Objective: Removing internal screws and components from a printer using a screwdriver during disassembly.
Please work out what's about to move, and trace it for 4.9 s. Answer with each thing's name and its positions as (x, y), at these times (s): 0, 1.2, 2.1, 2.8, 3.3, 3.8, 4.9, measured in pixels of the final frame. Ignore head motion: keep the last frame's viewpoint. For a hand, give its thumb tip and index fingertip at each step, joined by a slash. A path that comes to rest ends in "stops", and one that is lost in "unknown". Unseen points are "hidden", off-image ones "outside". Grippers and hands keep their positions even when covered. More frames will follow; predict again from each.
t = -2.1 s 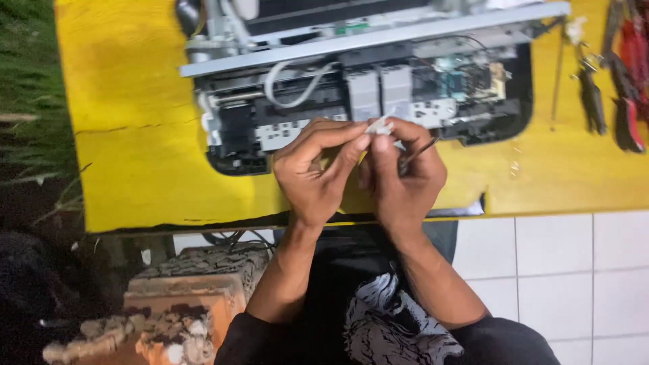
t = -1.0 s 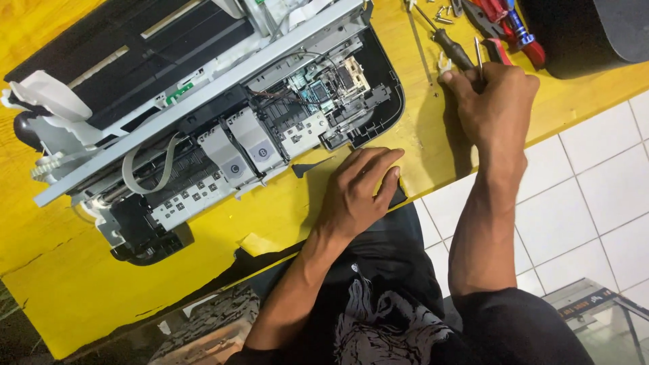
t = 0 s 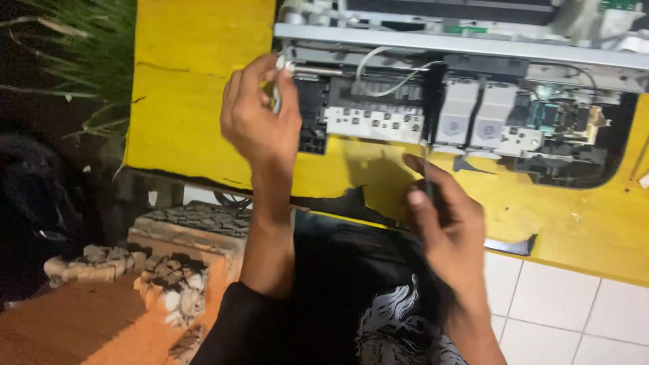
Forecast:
red-handled screwdriver: (429, 188) (389, 181) (402, 185) (452, 210) (570, 153) (551, 150) (645, 177)
thin black drive belt: (350, 71) (336, 65) (359, 82) (341, 97) (339, 95) (340, 70) (516, 106)
left hand: (279, 73)/(276, 60) (283, 49)/(283, 47) (313, 99)/(316, 88) (287, 104)/(295, 87) (290, 109)/(302, 98) (280, 92)/(289, 84) (527, 200)/(537, 180)
right hand: (413, 191)/(410, 162) (372, 181)/(369, 159) (385, 185)/(381, 163) (420, 188)/(415, 183) (542, 135)/(567, 115) (537, 136)/(543, 129) (628, 180)/outside

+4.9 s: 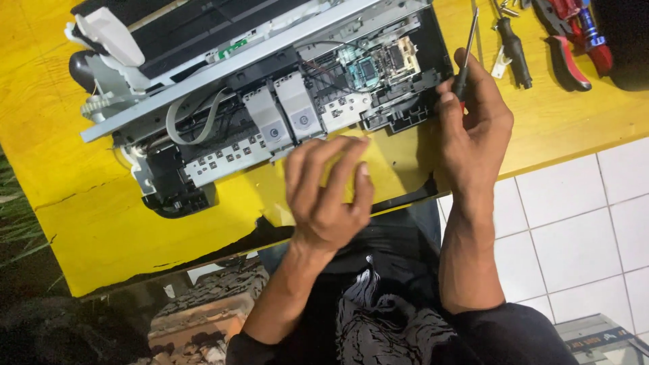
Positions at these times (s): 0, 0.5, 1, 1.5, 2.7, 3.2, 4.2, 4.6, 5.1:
red-handled screwdriver: (461, 81) (477, 64) (452, 64) (451, 60) (467, 53) (466, 55) (411, 80) (401, 76) (398, 80)
left hand: (364, 161)/(362, 140) (389, 126)/(411, 116) (387, 137)/(409, 116) (413, 119)/(416, 85) (429, 79)/(405, 39) (430, 79)/(394, 30) (389, 86)/(388, 53) (391, 81)/(367, 37) (386, 81)/(361, 33)
right hand: (450, 91)/(461, 51) (471, 75)/(477, 50) (451, 64)/(451, 37) (454, 68)/(452, 44) (465, 57)/(471, 39) (464, 61)/(469, 41) (414, 101)/(420, 70) (406, 92)/(410, 73) (402, 91)/(409, 71)

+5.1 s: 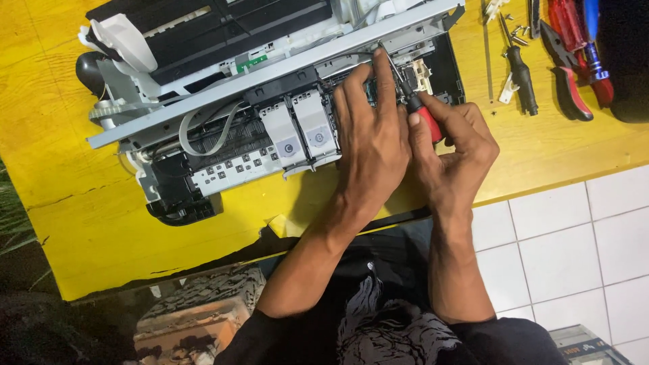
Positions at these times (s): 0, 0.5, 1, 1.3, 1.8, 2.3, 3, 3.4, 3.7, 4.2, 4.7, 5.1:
red-handled screwdriver: (413, 101) (411, 103) (405, 103) (403, 103) (405, 103) (410, 113) (400, 119) (399, 118) (403, 117) (400, 126) stops
left hand: (400, 101)/(380, 54) (397, 97)/(379, 54) (394, 107)/(382, 54) (390, 109)/(379, 54) (390, 110)/(382, 60) (395, 66)/(392, 80) (381, 61)/(385, 77) (385, 61)/(387, 80) (389, 60)/(392, 76) (381, 64)/(390, 81) (381, 60)/(386, 83) (387, 62)/(387, 77)
right hand: (416, 112)/(424, 93) (415, 113)/(422, 93) (409, 115)/(412, 98) (402, 120)/(407, 103) (403, 108)/(415, 102) (411, 120)/(426, 99) (393, 149)/(403, 111) (389, 144)/(404, 117) (399, 131)/(413, 112) (394, 134)/(396, 109) (380, 141)/(402, 97) (390, 129)/(406, 92)

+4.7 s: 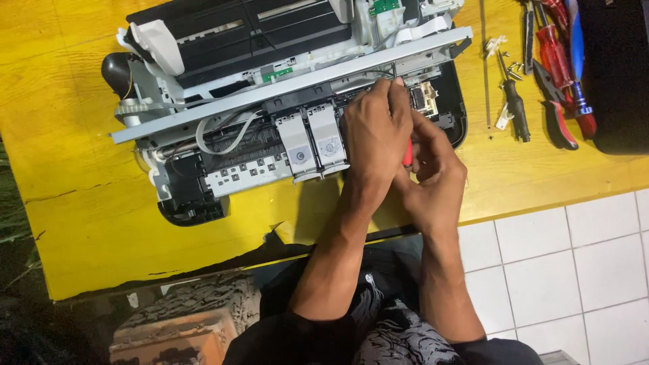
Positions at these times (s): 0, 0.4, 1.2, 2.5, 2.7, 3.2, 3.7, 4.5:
left hand: (395, 82)/(397, 103) (401, 84)/(399, 98) (401, 81)/(403, 103) (399, 87)/(402, 111) (401, 88)/(404, 112) (411, 84)/(402, 103) (396, 84)/(396, 105) (415, 86)/(409, 107)
right hand: (389, 155)/(412, 116) (399, 145)/(417, 112) (399, 149)/(426, 122) (411, 151)/(426, 127) (410, 150)/(422, 128) (413, 142)/(410, 128) (393, 162)/(410, 116) (404, 150)/(415, 115)

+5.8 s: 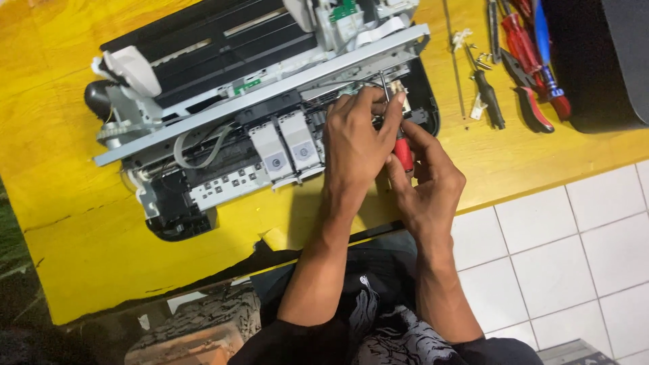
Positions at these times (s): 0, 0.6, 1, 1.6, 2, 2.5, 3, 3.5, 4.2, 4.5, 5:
red-handled screwdriver: (400, 139) (479, 135) (492, 141) (501, 138) (495, 133) (507, 118) (502, 116) (480, 120) (444, 123) stops
thin black drive belt: hidden (322, 111) (322, 111) (322, 111) (322, 111) (322, 111) (322, 111) hidden hidden hidden (254, 153)
ink cartridge carriage: (284, 143) (284, 143) (284, 143) (284, 143) (284, 143) (284, 143) (284, 143) (284, 143) (362, 112) (368, 112) (374, 109)
small metal screw: (382, 74) (415, 100) (490, 65) hidden hidden hidden hidden hidden hidden hidden hidden
left hand: (402, 98)/(386, 102) (421, 102)/(421, 90) (466, 86)/(492, 66) (443, 96)/(475, 77) (449, 138)/(469, 131) (453, 69)/(468, 66) (477, 88)/(474, 68) (276, 193)/(251, 170) (365, 171)/(344, 142) (354, 181)/(341, 155) (225, 153)/(208, 149)
right hand: (389, 153)/(406, 124) (470, 153)/(489, 133) (494, 159)/(504, 140) (500, 155)/(511, 135) (501, 148)/(507, 123) (507, 131)/(510, 110) (503, 132)/(509, 110) (480, 134)/(469, 134) (445, 133)/(439, 135) (445, 136)/(442, 137) (441, 139)/(438, 137)

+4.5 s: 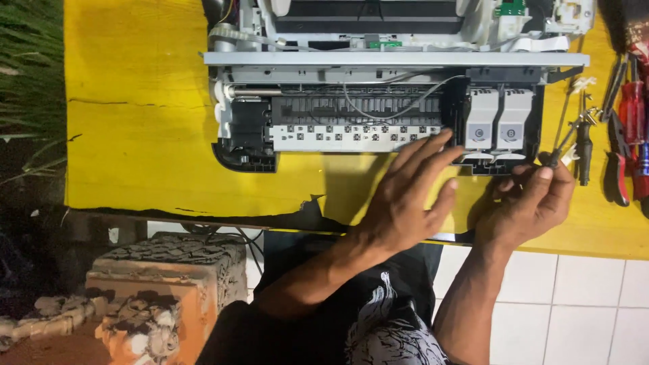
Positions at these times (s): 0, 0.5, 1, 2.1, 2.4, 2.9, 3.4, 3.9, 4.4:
red-handled screwdriver: (553, 160) (554, 161) (476, 201) (439, 182) (410, 176) (406, 166) (395, 134) (390, 129) (392, 135)
thin black drive belt: hidden (342, 113) (406, 129) (396, 148) (390, 153) (391, 151) hidden hidden hidden
white ribbon cable: (383, 117) (383, 117) (383, 117) (383, 117) (383, 117) (407, 109) (390, 90) (387, 110) (387, 110)
left hand: (453, 179)/(458, 149) (322, 101)/(311, 91) (385, 132)/(382, 132) (392, 175)/(399, 172) (367, 179)/(372, 154) (378, 113)/(390, 98) (369, 99)/(375, 84) (361, 133)/(368, 129) (399, 121)/(385, 131)
right hand: (548, 170)/(542, 170) (548, 172)/(541, 169) (477, 216)/(469, 203) (433, 200)/(436, 171) (415, 195)/(411, 169) (407, 182)/(408, 164) (390, 148)/(395, 148) (386, 141)/(391, 139) (380, 154)/(394, 132)

